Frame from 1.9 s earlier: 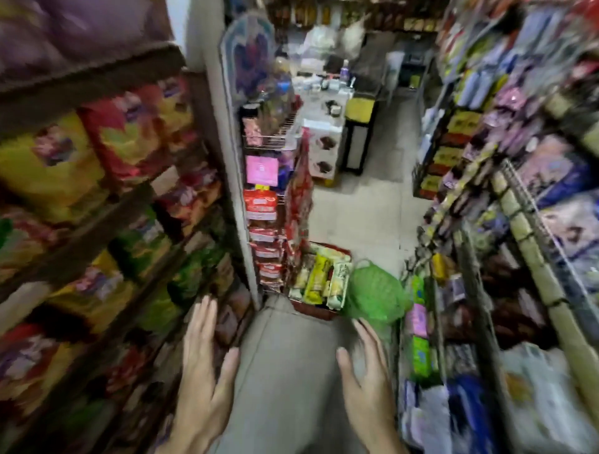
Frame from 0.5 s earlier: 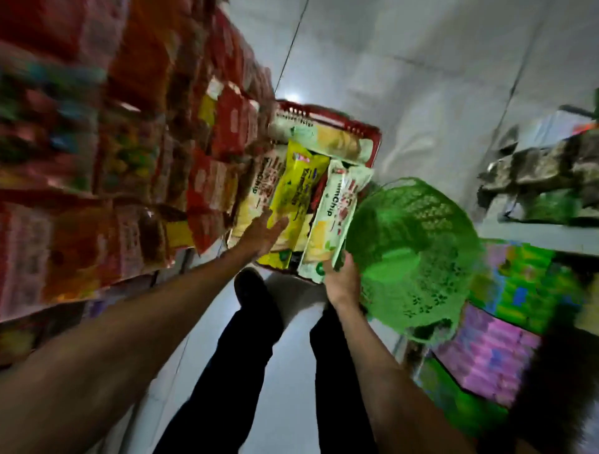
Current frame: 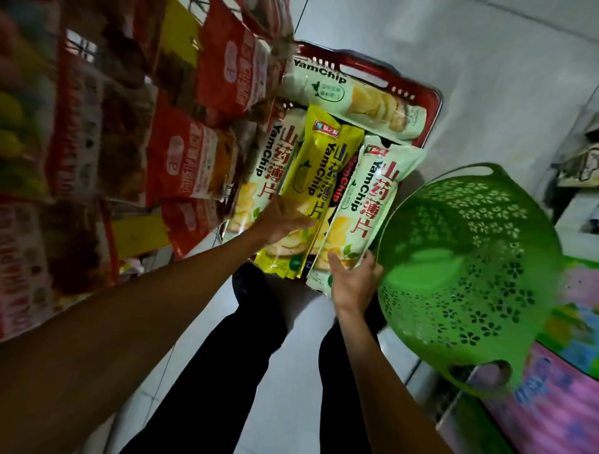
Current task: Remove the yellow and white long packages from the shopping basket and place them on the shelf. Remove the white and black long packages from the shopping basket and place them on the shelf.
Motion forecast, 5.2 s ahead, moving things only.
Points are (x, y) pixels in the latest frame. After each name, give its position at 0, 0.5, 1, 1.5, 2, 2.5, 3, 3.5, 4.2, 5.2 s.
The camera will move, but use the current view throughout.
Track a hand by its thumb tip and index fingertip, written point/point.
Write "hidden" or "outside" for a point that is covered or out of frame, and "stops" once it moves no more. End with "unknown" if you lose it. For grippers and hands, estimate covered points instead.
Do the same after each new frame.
left hand: (307, 230)/(300, 213) (315, 224)/(304, 199) unknown
right hand: (326, 249)/(361, 249) (331, 247)/(348, 239) unknown

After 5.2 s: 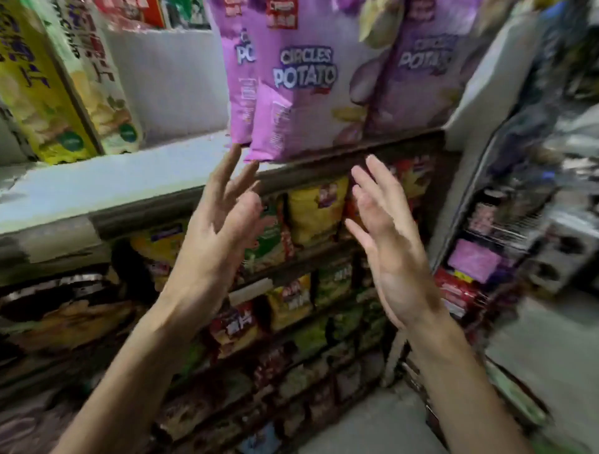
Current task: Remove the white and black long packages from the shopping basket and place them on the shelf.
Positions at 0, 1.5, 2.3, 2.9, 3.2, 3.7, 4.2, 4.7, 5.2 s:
white long YamChip package: hidden (498, 404) (489, 424) (585, 378) outside outside outside outside (23, 69)
black long YamChip package: hidden (513, 421) (525, 430) outside outside outside (238, 81) (93, 31) (101, 66)
left hand: (265, 198)/(245, 143) (512, 421)/(482, 412) (497, 435)/(469, 420) (591, 393)/(581, 384) outside outside (52, 214)/(6, 139) (12, 64)/(1, 54) (34, 107)/(30, 93)
right hand: (356, 196)/(364, 155) (510, 442)/(513, 453) (511, 437)/(511, 451) outside outside outside (292, 229)/(243, 141) (93, 90)/(101, 79) (96, 115)/(104, 105)

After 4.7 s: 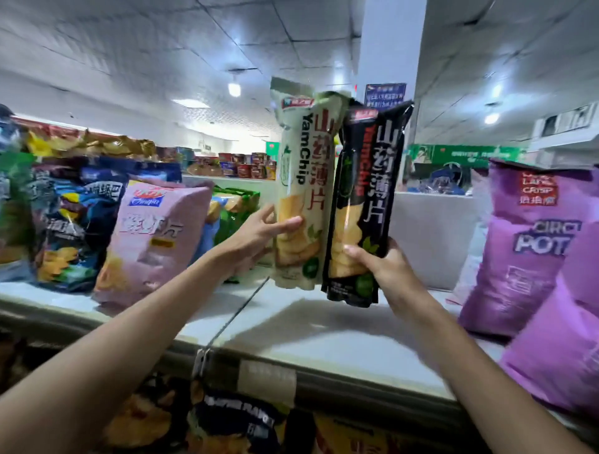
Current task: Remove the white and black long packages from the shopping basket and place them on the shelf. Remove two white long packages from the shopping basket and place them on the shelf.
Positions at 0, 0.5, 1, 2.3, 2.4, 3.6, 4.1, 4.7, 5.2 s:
white long YamChip package: (304, 187) (298, 211) (290, 211) hidden hidden hidden hidden hidden hidden
black long YamChip package: (365, 201) (353, 218) (344, 217) hidden hidden hidden hidden hidden hidden
left hand: (302, 222)/(297, 209) (295, 240)/(297, 228) (293, 241)/(292, 225) unknown
right hand: (345, 249)/(355, 239) (333, 257)/(341, 249) (324, 258)/(330, 251) unknown

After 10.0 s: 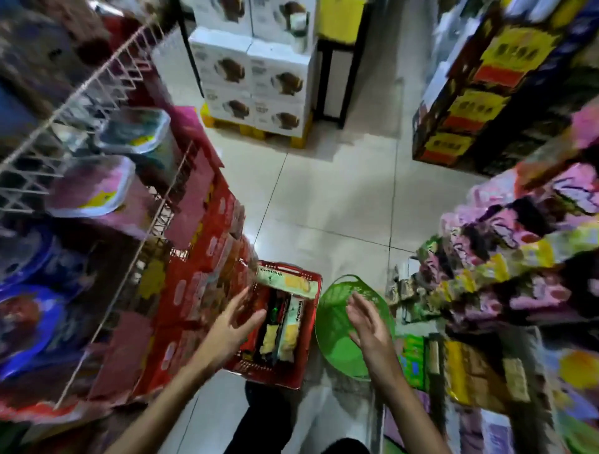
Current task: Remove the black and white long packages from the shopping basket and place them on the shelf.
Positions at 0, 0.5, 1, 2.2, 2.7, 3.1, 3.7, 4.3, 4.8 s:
black long YamChip package: (272, 326) (272, 326) (282, 325) (268, 338) (282, 319) (287, 295) (290, 250) (67, 275) hidden
white long YamChip package: (285, 282) (285, 282) (277, 281) (308, 295) (308, 300) (309, 285) (336, 228) hidden hidden
left hand: (271, 316)/(255, 286) (275, 330)/(264, 331) (283, 330)/(269, 325) (273, 342)/(267, 330) (282, 320)/(283, 315) (289, 293)/(282, 290) (294, 242)/(272, 239) (101, 339)/outside unknown
right hand: (343, 311)/(347, 288) (293, 306)/(301, 292) (293, 302)/(297, 279) (315, 295)/(313, 305) (317, 308)/(312, 318) (306, 307)/(313, 296) (338, 276)/(343, 242) unknown

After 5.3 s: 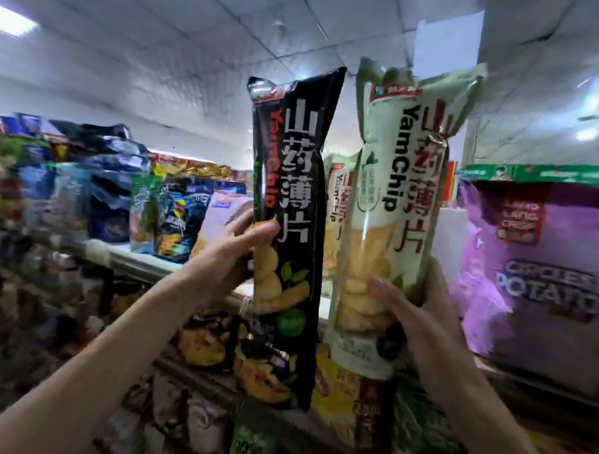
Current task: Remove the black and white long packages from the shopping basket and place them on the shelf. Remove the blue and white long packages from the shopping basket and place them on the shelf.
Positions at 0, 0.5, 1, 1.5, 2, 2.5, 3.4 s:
black long YamChip package: (288, 229) (294, 220) (279, 217) (277, 219) (281, 217) (275, 214) hidden
white long YamChip package: (393, 220) (342, 223) (329, 224) (324, 226) (328, 226) (318, 223) hidden
left hand: (285, 232)/(288, 217) (289, 230)/(297, 222) (272, 227)/(289, 223) (274, 231)/(284, 222) (276, 230)/(289, 222) (248, 219)/(270, 201) outside/(593, 419)
right hand: (371, 282)/(388, 251) (326, 255)/(341, 237) (315, 260)/(330, 243) (310, 264)/(325, 248) (314, 264)/(331, 248) (306, 246)/(353, 223) unknown

